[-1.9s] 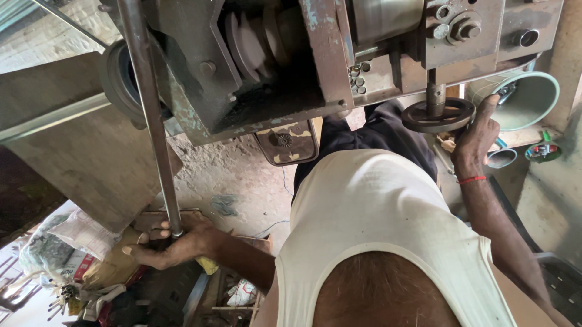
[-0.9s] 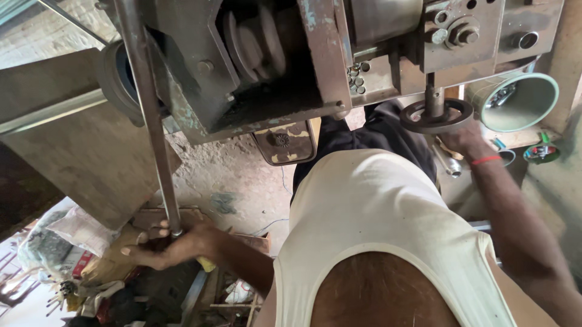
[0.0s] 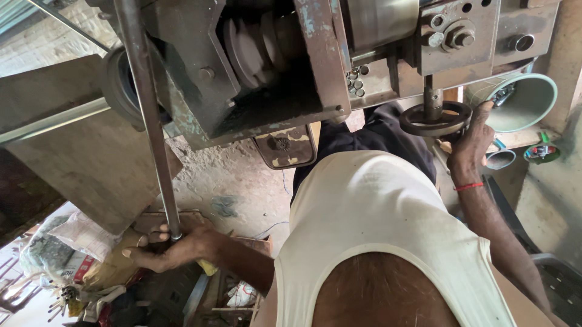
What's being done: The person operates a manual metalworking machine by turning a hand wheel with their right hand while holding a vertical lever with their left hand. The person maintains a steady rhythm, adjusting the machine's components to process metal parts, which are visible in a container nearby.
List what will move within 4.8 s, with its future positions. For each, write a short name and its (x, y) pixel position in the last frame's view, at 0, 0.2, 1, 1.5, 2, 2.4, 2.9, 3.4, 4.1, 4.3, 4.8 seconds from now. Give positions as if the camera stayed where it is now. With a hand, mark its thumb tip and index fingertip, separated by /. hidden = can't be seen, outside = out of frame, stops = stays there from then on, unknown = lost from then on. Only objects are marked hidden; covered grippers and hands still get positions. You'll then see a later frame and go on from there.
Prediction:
left hand: (127, 253)/(145, 239) (127, 252)/(144, 240) (128, 254)/(143, 241) (134, 253)/(146, 242) (128, 256)/(139, 242) (130, 253)/(140, 241) (126, 255)/(143, 242) (129, 256)/(135, 241) (128, 253)/(142, 238) (129, 254)/(145, 239) (138, 266)/(125, 251)
right hand: (492, 105)/(454, 112) (496, 103)/(457, 116) (442, 124)/(437, 116) (434, 128)/(418, 120) (422, 118)/(418, 111) (490, 109)/(455, 111) (495, 102)/(457, 118) (427, 128)/(425, 121) (408, 139)/(408, 134) (445, 129)/(440, 126) (489, 108)/(453, 111)

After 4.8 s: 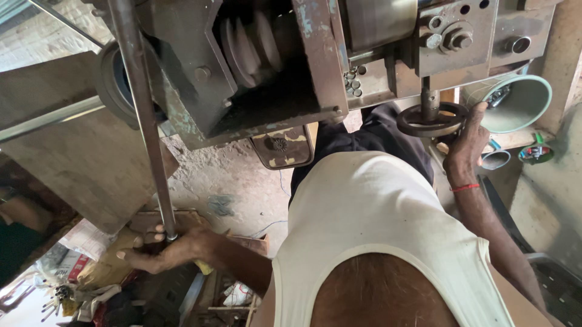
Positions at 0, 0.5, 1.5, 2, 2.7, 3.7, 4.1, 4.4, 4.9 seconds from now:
left hand: (134, 266)/(120, 251) (124, 257)/(135, 241) (128, 260)/(130, 241) (124, 258)/(129, 241) (123, 259)/(129, 241) (163, 227)/(131, 255) (125, 257)/(130, 239) (121, 253)/(135, 240) (124, 254)/(129, 235)
right hand: (485, 108)/(450, 111) (491, 102)/(452, 121) (426, 129)/(419, 120) (410, 132)/(412, 122) (490, 101)/(452, 120) (430, 125)/(425, 115) (447, 120)/(438, 118) (444, 117)/(423, 129) (496, 97)/(452, 104)

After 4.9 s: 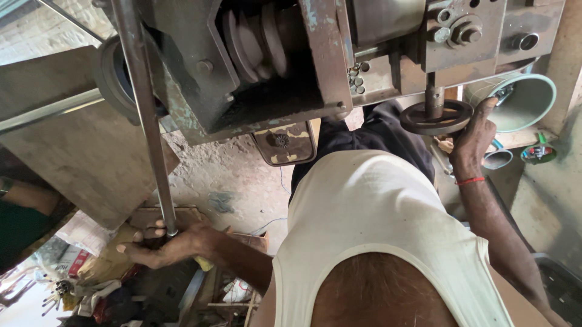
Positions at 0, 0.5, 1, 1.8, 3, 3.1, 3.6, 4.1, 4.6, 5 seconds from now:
round metal hand wheel: (436, 116) (439, 113) (428, 114) (408, 116) (401, 117) stops
long steel lever with end knob: (150, 116) (151, 113) (148, 119) (182, 143) (186, 160) (186, 160) (183, 162) (187, 155) stops
left hand: (123, 252)/(128, 233) (125, 252)/(134, 232) (170, 246)/(140, 241) (219, 207)/(196, 192) (221, 209)/(202, 196) (221, 210)/(203, 197) (222, 212)/(200, 197) (226, 209)/(206, 195) stops
right hand: (497, 100)/(453, 106) (436, 118)/(435, 111) (445, 134)/(435, 129) (444, 126)/(458, 120) outside outside outside outside outside outside

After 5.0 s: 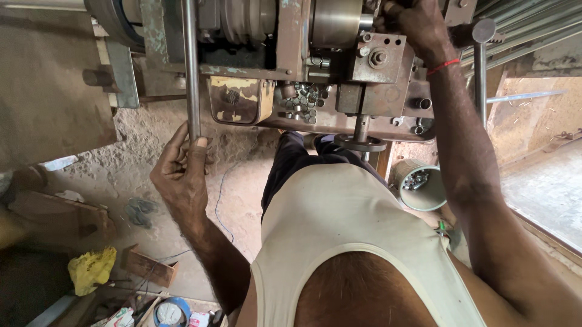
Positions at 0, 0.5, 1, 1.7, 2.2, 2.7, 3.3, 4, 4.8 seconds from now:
long steel lever with end knob: (192, 62) (191, 67) (191, 71) (189, 79) (195, 86) (198, 92) (207, 107) (223, 98) (264, 74)
left hand: (204, 140)/(186, 121) (205, 141)/(188, 124) (204, 144)/(186, 126) (202, 145)/(185, 128) (205, 149)/(189, 131) (209, 151)/(193, 133) (221, 143)/(198, 115) (249, 147)/(209, 127) (284, 138)/(270, 113)
right hand: (390, 2)/(386, 7) (390, 3)/(383, 7) (391, 1)/outside outside/(395, 4) outside/(396, 7) (436, 12)/(428, 7) (319, 99)/(319, 80) (314, 109)/(317, 92) (326, 109)/(329, 107)

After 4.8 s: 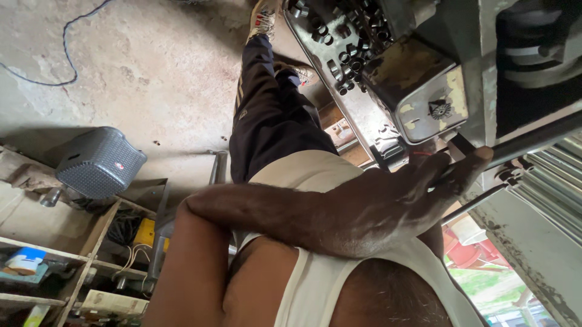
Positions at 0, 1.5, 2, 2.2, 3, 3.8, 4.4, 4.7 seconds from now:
long steel lever with end knob: (532, 143) (519, 126) (523, 131) (528, 135) outside (477, 168) (522, 150) (522, 150)
left hand: (426, 184)/(469, 169) (439, 177)/(467, 157) (430, 178)/(472, 162) (440, 180)/(479, 163) (439, 245)/(518, 205) (402, 242)/(418, 201) (439, 231)/(451, 222) (537, 283)/(544, 275)
right hand: (433, 156)/(422, 142) (462, 174)/(434, 169) (451, 163)/(429, 159) (451, 159)/(430, 155) (451, 156)/(461, 146) (415, 148)/(431, 135) (495, 209)/(500, 217) (485, 176)/(496, 179)

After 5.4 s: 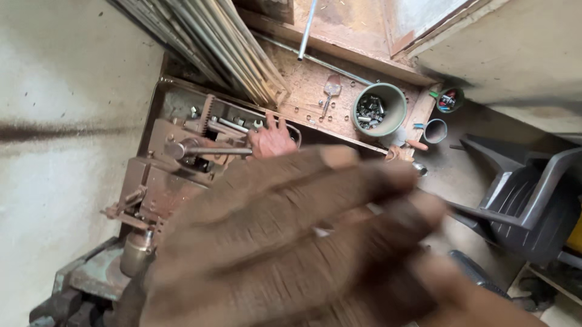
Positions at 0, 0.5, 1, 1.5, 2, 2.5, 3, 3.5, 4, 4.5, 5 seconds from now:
long steel lever with end knob: (91, 136) (91, 136) (91, 136) (89, 9) (109, 30) (112, 45) (87, 57) (80, 73) (78, 70) (72, 69) (64, 61)
left hand: (259, 180)/(263, 153) (260, 196)/(273, 159) (131, 183)/(139, 144) (136, 137)/(94, 116) (142, 141)/(127, 127) (138, 140)/(127, 125) (55, 143)/(64, 138) (23, 161)/(36, 158) (10, 164)/(29, 154) (1, 175)/(20, 162) outside/(3, 166)
right hand: (247, 157)/(253, 134) (248, 153)/(255, 129) (358, 74)/(377, 62) (369, 97)/(381, 82) (384, 50)/(397, 37) (391, 7)/(382, 6) (341, 156)/(344, 155) (341, 183)/(339, 185) outside outside (359, 147)/(358, 147)

